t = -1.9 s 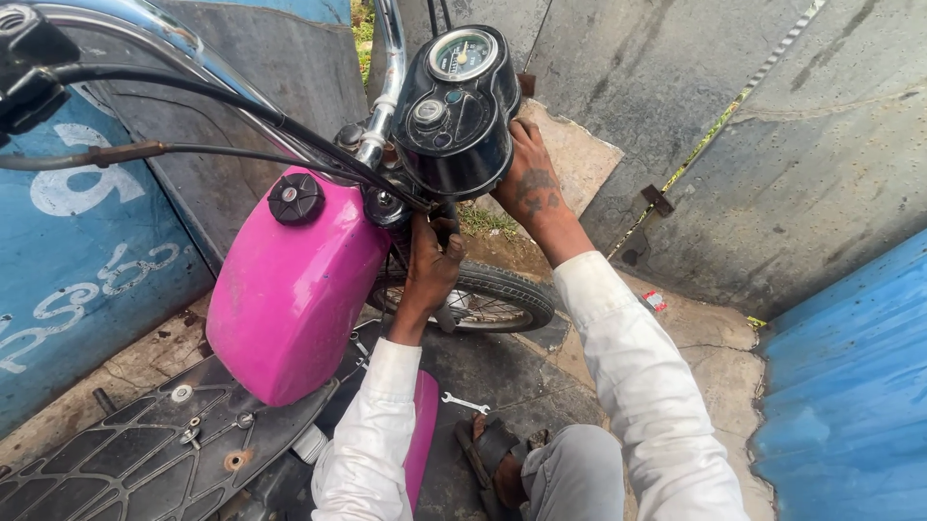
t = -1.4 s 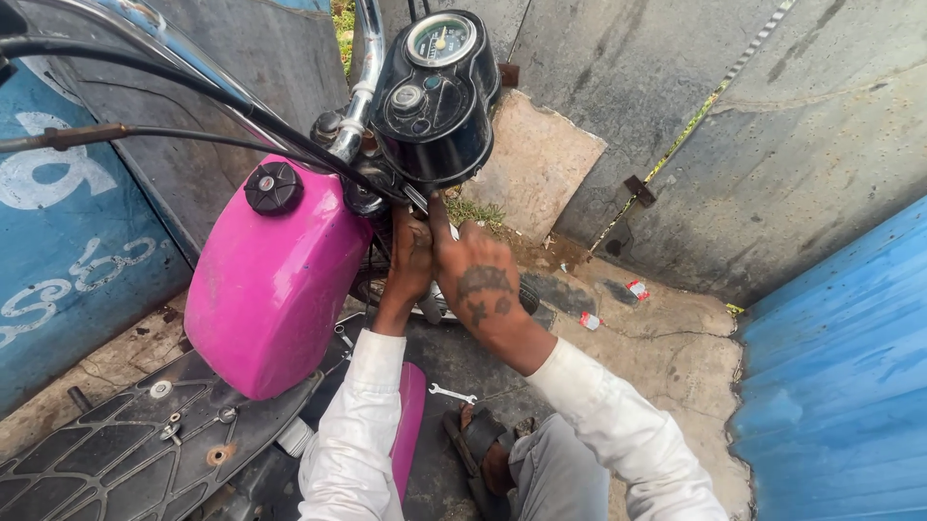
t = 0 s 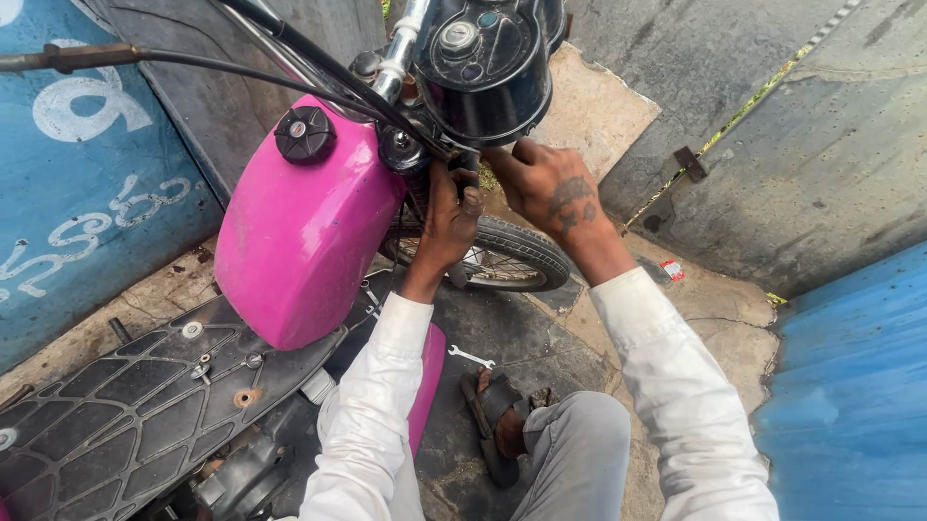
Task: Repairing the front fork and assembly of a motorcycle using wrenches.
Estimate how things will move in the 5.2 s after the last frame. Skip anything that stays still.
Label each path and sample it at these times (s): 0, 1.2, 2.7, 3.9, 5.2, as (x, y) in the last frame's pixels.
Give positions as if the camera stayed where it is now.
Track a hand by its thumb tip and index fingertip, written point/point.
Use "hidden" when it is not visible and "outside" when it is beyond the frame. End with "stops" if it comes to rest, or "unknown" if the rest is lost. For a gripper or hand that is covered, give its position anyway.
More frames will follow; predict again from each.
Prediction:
silver wrench: (472, 152) (487, 177) hidden (492, 171) (483, 180)
left hand: (473, 198)/(459, 141) (471, 196)/(457, 137) (490, 188)/(466, 141) (484, 187)/(464, 139) (462, 194)/(459, 143)
right hand: (504, 163)/(485, 136) (496, 205)/(477, 148) (497, 114)/(496, 102) (508, 197)/(484, 140) (496, 206)/(481, 143)

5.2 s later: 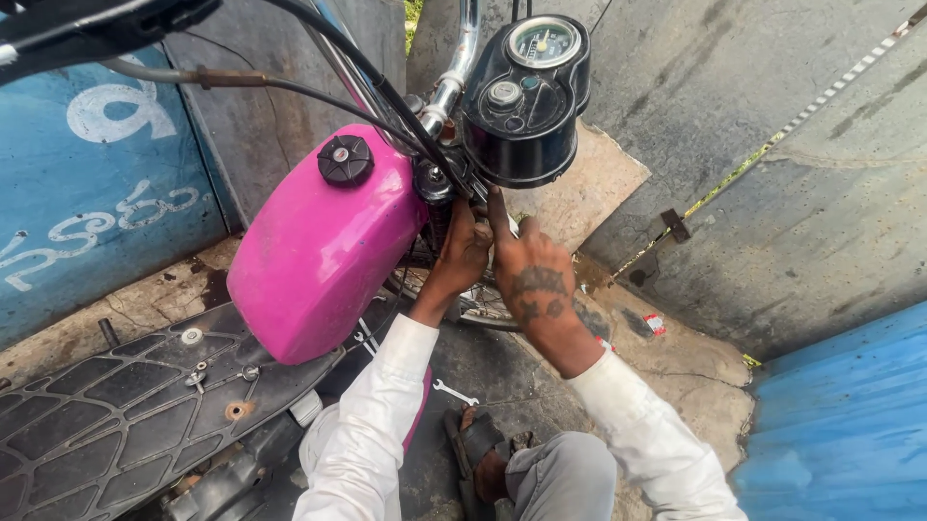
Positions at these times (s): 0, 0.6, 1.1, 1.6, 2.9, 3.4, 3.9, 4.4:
silver wrench: (501, 216) (502, 211) (503, 207) (496, 185) hidden hidden hidden hidden
left hand: (481, 226)/(478, 181) (498, 233)/(486, 181) (493, 232)/(482, 177) (490, 226)/(482, 175) (490, 225)/(483, 173) (492, 227)/(484, 180) (501, 235)/(477, 175) (506, 248)/(477, 178)
right hand: (510, 241)/(503, 183) (539, 165)/(533, 157) (522, 235)/(505, 181) (523, 204)/(513, 173) (532, 188)/(526, 176) (519, 207)/(518, 187) (524, 194)/(521, 177) (514, 219)/(501, 194)

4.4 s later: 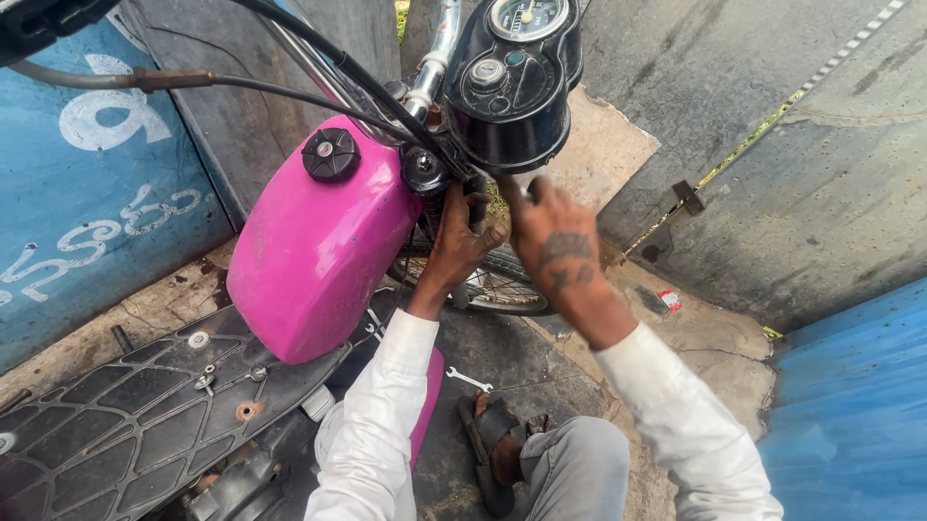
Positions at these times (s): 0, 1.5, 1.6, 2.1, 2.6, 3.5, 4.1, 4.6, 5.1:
silver wrench: hidden hidden hidden (497, 198) (495, 187) (491, 167) (487, 171) (483, 174) (499, 171)
left hand: (505, 234)/(474, 160) (490, 225)/(475, 159) (492, 227)/(476, 159) (484, 220)/(478, 162) (488, 213)/(478, 159) (481, 212)/(478, 162) (494, 217)/(480, 161) (494, 216)/(475, 161) (505, 208)/(478, 157)
right hand: (513, 203)/(498, 176) (538, 155)/(531, 140) (534, 148)/(529, 131) (512, 207)/(497, 170) (537, 190)/(509, 155) (527, 197)/(504, 157) (537, 161)/(530, 156) (509, 211)/(494, 165) (513, 179)/(509, 169)

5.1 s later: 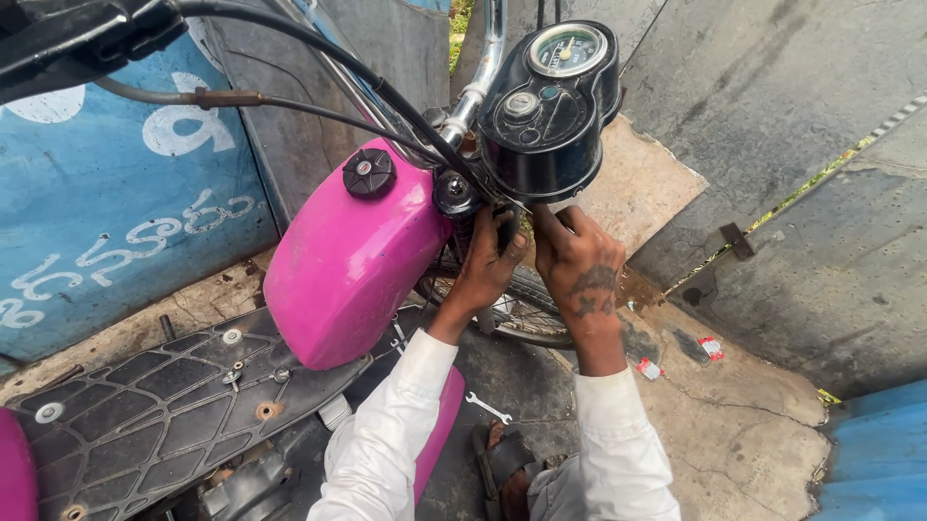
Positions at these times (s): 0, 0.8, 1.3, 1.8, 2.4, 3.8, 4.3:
silver wrench: (523, 208) (571, 231) (548, 296) (528, 295) (521, 306) (512, 312) (510, 320)
left hand: (527, 244)/(506, 193) (472, 191)/(483, 171) (466, 163)/(477, 145) (460, 167)/(466, 159) (457, 160)/(467, 142) (462, 161)/(480, 143) (470, 166)/(489, 146)
right hand: (536, 217)/(533, 207) (576, 256)/(576, 241) (535, 320)/(536, 301) (523, 318)/(528, 300) (519, 324)/(524, 303) (513, 328)/(515, 309) (512, 332)/(515, 312)

